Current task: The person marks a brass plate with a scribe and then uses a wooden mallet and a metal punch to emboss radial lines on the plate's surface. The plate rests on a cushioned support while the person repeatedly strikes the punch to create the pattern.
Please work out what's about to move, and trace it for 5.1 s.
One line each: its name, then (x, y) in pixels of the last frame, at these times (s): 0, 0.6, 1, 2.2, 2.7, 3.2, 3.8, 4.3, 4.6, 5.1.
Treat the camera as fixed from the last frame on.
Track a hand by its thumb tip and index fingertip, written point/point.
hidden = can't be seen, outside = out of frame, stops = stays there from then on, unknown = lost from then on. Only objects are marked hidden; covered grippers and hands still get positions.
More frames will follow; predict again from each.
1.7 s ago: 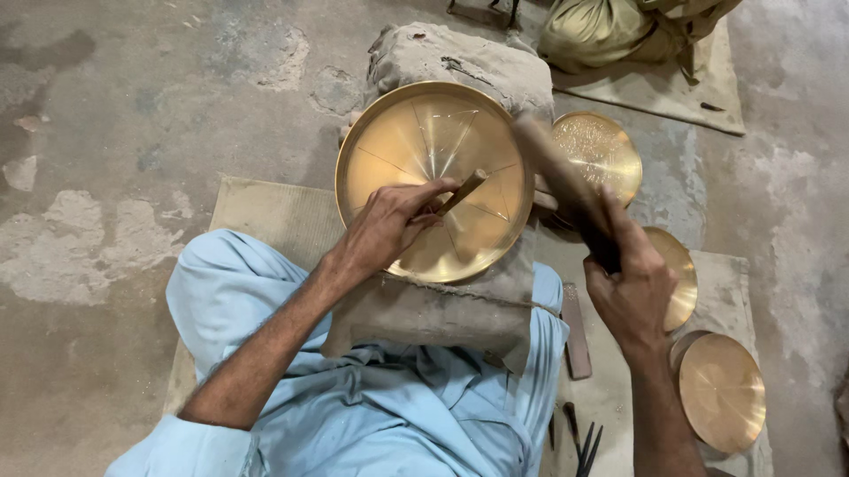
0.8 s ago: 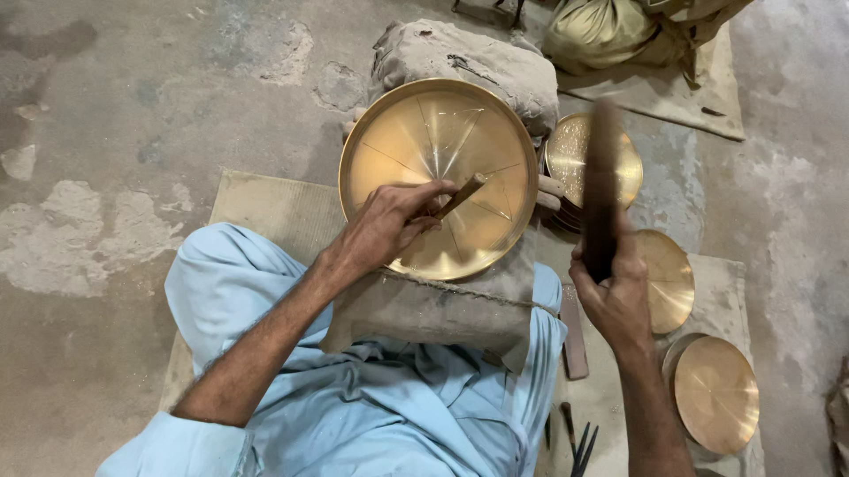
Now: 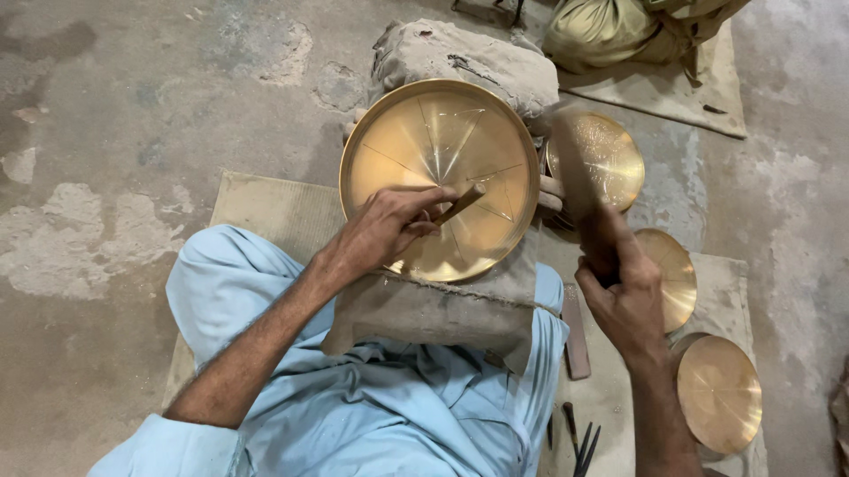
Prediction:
wooden mallet: (588, 215) (562, 233) (603, 223) (593, 232) (598, 237) (597, 232) (539, 263) (535, 271) (540, 273) (546, 300)
metal punch: (456, 207) (458, 207) (459, 210) (456, 214) (455, 214) (452, 216) (456, 221) (457, 223) (459, 226) (458, 240)
left hand: (434, 231)/(456, 187) (436, 235)/(459, 196) (436, 236)/(457, 198) (433, 238)/(455, 205) (432, 241)/(453, 207) (431, 244)/(450, 209) (430, 247)/(454, 213) (425, 246)/(453, 214) (422, 248)/(454, 217) (420, 250)/(456, 228)
right hand: (585, 264)/(608, 202) (583, 277)/(589, 219) (572, 268)/(604, 215) (566, 280)/(600, 220) (563, 282)/(594, 235) (570, 282)/(606, 225) (552, 314)/(560, 250) (546, 326)/(554, 260) (553, 324)/(564, 263) (549, 348)/(565, 288)

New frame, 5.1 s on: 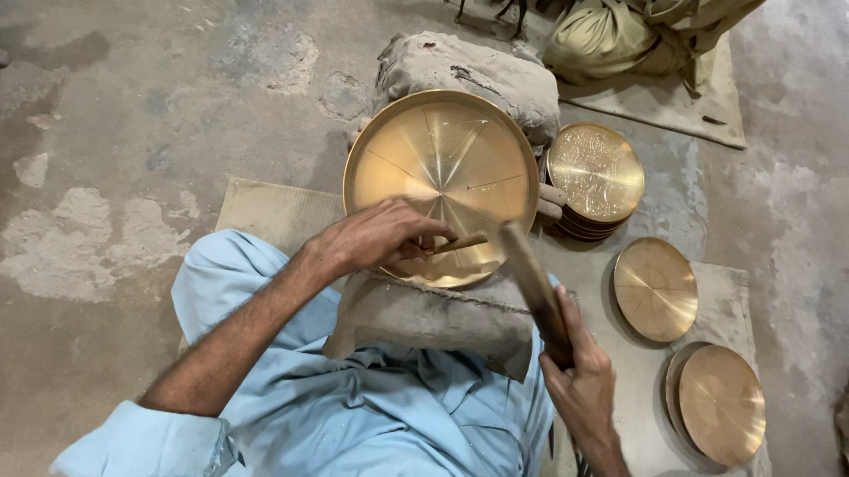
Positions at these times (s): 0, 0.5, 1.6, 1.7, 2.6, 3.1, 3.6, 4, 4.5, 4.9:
wooden mallet: (543, 305) (664, 286) (599, 195) (604, 180) (585, 158) (583, 136) (585, 110) (590, 155) (582, 155) (584, 148)
metal punch: (455, 244) (439, 178) (459, 183) (457, 182) (456, 178) (452, 178) (444, 179) (441, 184) (431, 190) (430, 192)
left hand: (418, 254)/(453, 233) (440, 211)/(439, 167) (449, 212)/(459, 162) (448, 210)/(458, 161) (448, 207)/(450, 161) (445, 208)/(448, 164) (444, 210)/(440, 165) (443, 211)/(435, 168) (441, 212)/(425, 174) (438, 216)/(424, 177)
right hand: (546, 354)/(562, 293) (560, 330)/(609, 291) (621, 243)/(625, 175) (620, 233)/(631, 157) (606, 220)/(598, 136) (596, 203)/(595, 124) (598, 176)/(601, 94) (610, 172)/(567, 125) (605, 168)/(539, 121) (601, 152)/(536, 118)

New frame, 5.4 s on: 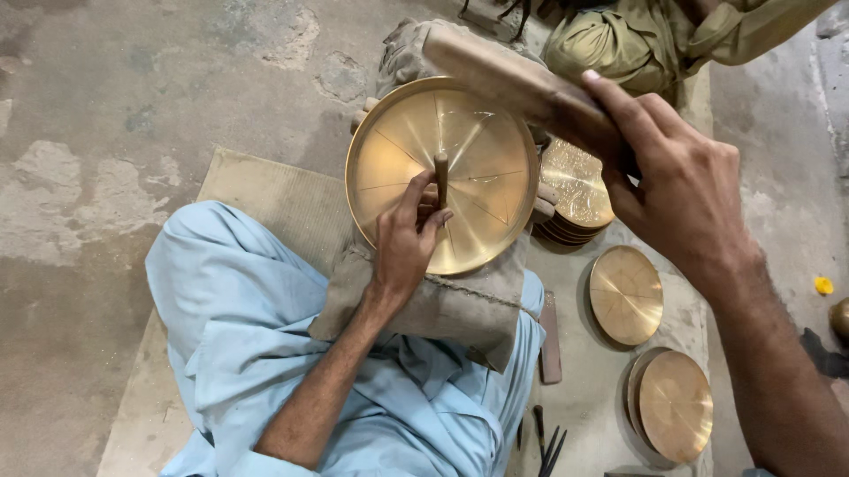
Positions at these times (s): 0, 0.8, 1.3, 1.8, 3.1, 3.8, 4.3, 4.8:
wooden mallet: (573, 117) (601, 160) (583, 154) (591, 162) (593, 121) (573, 136) (587, 143) (589, 150)
metal punch: (442, 184) (434, 190) (432, 194) (433, 200) (457, 173) (447, 175) (446, 179) (440, 182)
left hand: (449, 211)/(438, 169) (448, 212)/(432, 177) (447, 213)/(432, 189) (449, 216)/(429, 191) (455, 204)/(453, 157) (452, 205)/(444, 164) (453, 208)/(443, 168) (451, 210)/(436, 170)
right hand: (613, 159)/(602, 79) (612, 168)/(561, 124) (588, 160)/(541, 116) (585, 167)/(534, 131) (616, 183)/(622, 105) (607, 175)/(588, 104) (603, 164)/(580, 106) (601, 167)/(565, 121)

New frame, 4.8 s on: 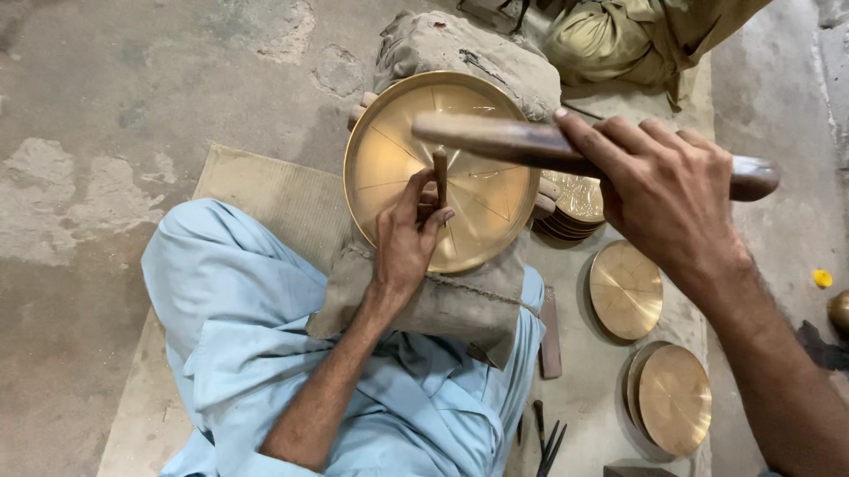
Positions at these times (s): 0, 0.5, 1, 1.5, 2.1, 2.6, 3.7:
wooden mallet: (593, 151) (597, 161) (603, 160) (568, 155) (601, 180) (595, 194) (620, 255)
metal punch: (440, 182) (436, 186) (431, 193) (426, 197) (427, 206) (428, 211) (484, 193)
left hand: (452, 210)/(437, 169) (450, 211)/(433, 179) (447, 212)/(430, 179) (448, 215)/(425, 195) (450, 220)/(423, 190) (450, 222)/(425, 193) (465, 221)/(489, 175)
right hand: (605, 169)/(569, 121) (610, 176)/(566, 130) (610, 169)/(558, 130) (580, 173)/(542, 121) (584, 188)/(535, 149) (582, 203)/(534, 161) (584, 303)/(625, 268)

